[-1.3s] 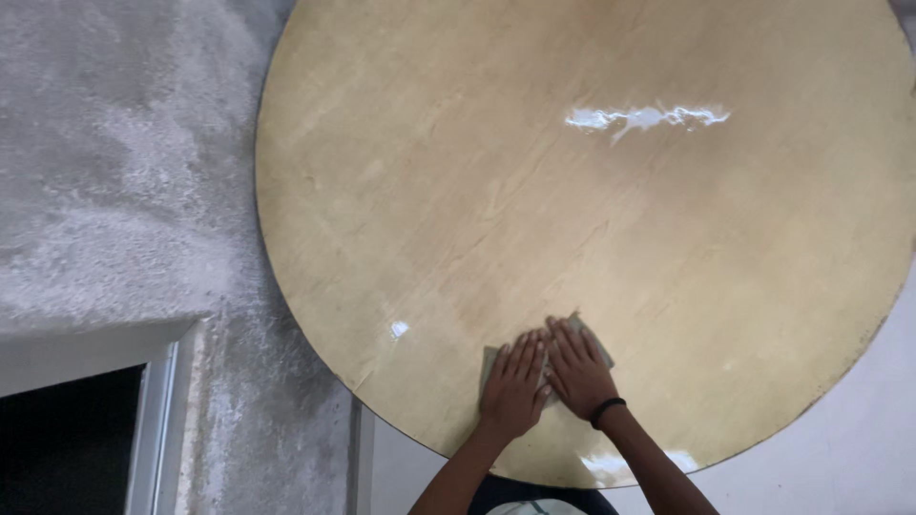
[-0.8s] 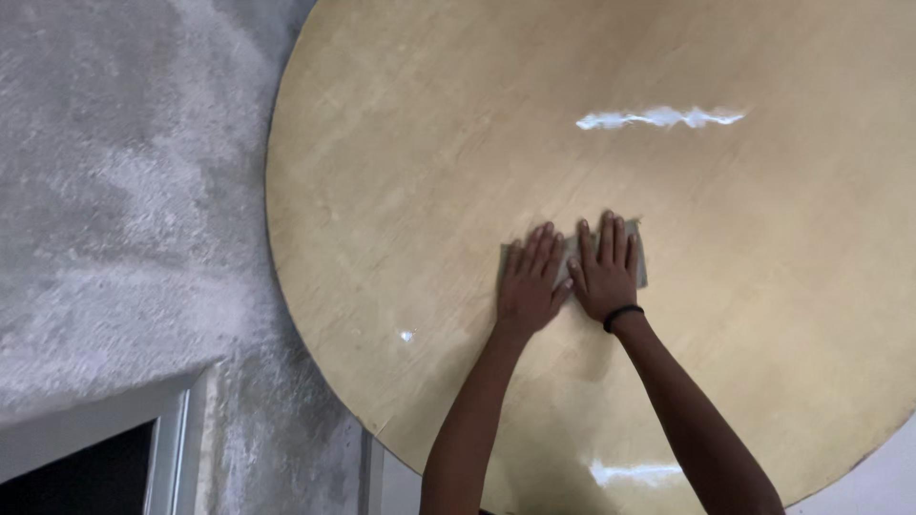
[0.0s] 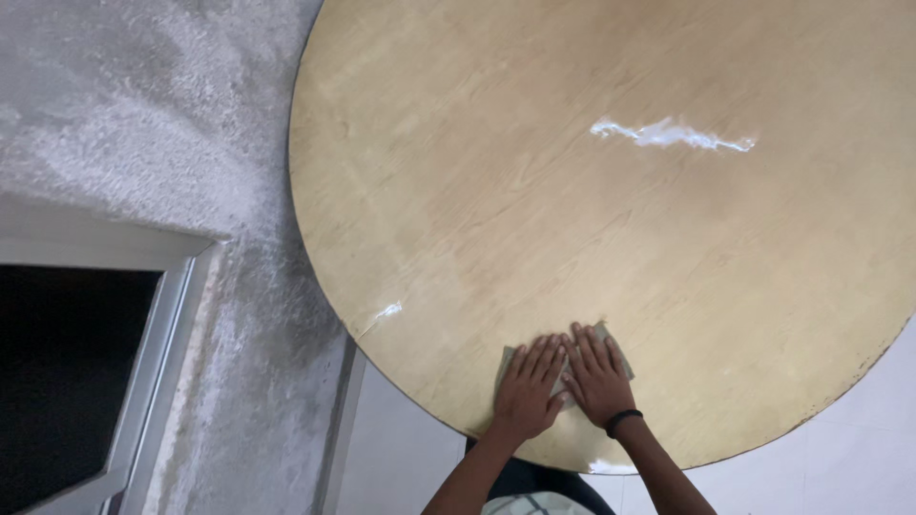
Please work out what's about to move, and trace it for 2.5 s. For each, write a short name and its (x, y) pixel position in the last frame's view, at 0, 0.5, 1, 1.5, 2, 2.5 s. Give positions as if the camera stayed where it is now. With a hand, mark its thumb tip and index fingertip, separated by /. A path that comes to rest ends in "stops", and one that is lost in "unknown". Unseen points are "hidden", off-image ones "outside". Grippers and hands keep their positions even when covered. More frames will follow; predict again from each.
grey-green cleaning cloth: (564, 368) (525, 226) (510, 380) (621, 309) (497, 287) (619, 395)
left hand: (564, 395)/(558, 347) (524, 242)/(506, 206) (516, 397)/(495, 361) (615, 320)/(616, 273) (504, 300)/(467, 267) (623, 412)/(605, 365)
right hand: (563, 374)/(567, 335) (522, 226)/(527, 189) (510, 389)/(500, 352) (624, 308)/(641, 274) (496, 285)/(492, 248) (617, 398)/(624, 357)

